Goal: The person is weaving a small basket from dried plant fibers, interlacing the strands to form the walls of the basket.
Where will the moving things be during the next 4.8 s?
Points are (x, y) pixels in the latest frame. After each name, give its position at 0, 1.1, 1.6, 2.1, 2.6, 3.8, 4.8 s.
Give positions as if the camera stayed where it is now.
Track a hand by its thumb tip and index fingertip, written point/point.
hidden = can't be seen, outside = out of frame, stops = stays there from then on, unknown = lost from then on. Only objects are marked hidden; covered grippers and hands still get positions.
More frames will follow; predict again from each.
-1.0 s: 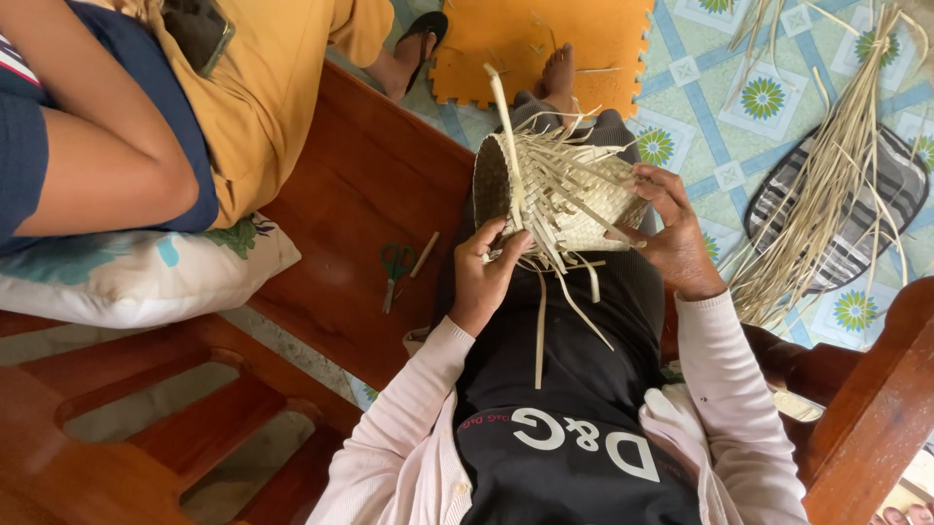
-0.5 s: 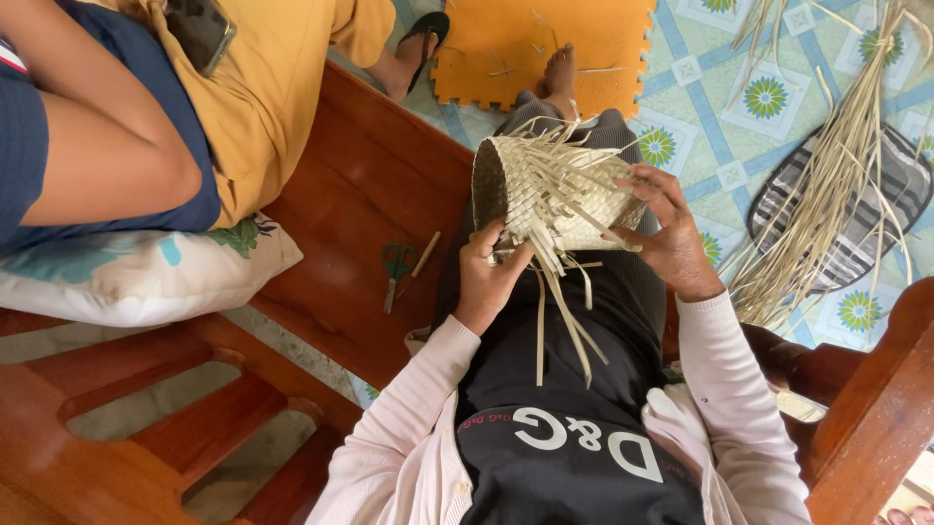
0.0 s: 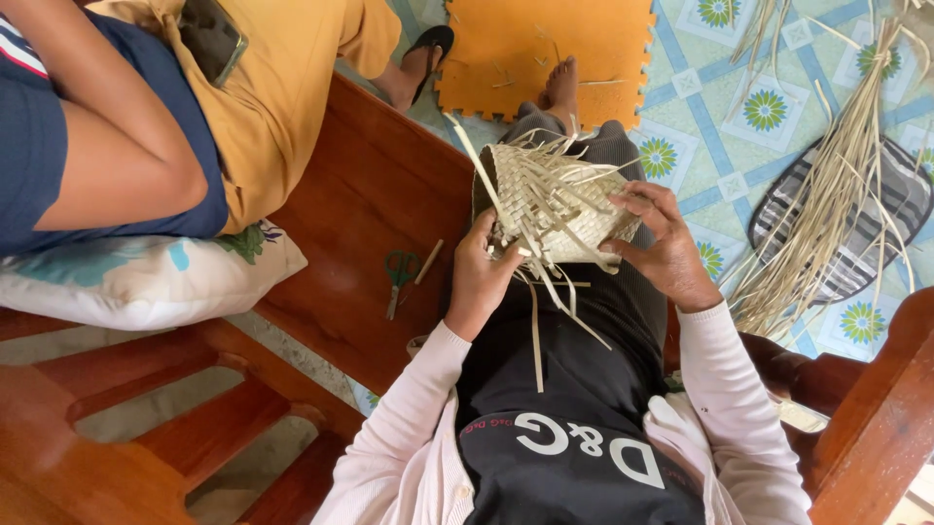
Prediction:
small woven fiber basket: (558, 204) (564, 211) (572, 207) (573, 208) (569, 209) (571, 210) (579, 204)
left hand: (521, 246)/(511, 217) (527, 244)/(508, 217) (531, 253)/(527, 237) (528, 251)/(526, 234) (533, 245)/(530, 231) (530, 251)/(528, 210) (535, 256)/(525, 260)
right hand: (601, 247)/(609, 197) (597, 265)/(614, 189) (619, 242)/(635, 182) (615, 245)/(635, 181) (616, 247)/(638, 187) (612, 252)/(642, 184) (615, 245)/(644, 179)

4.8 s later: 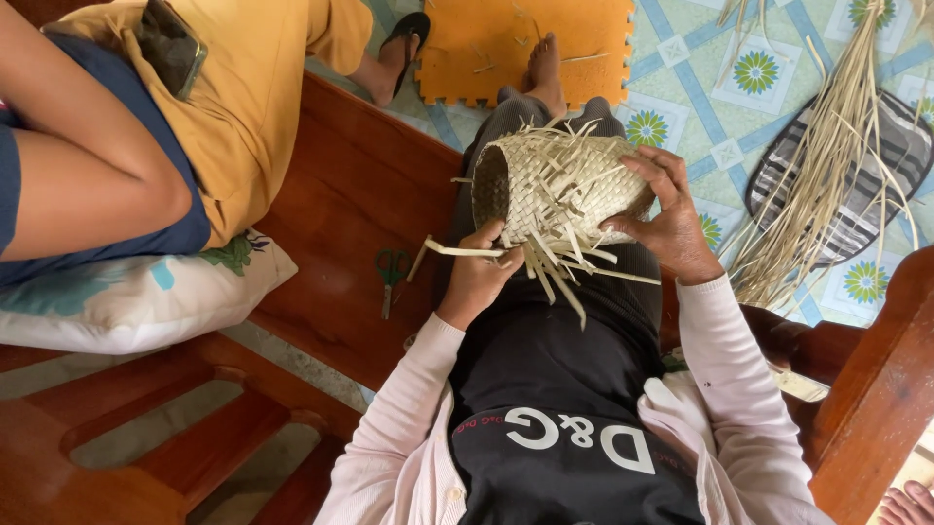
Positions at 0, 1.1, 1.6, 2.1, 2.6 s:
left hand: (519, 245)/(510, 250) (528, 237)/(520, 234) (527, 240)/(515, 224) (519, 239)/(514, 204) (537, 239)/(527, 227)
right hand: (601, 227)/(624, 158) (607, 230)/(628, 166) (598, 242)/(617, 166) stops

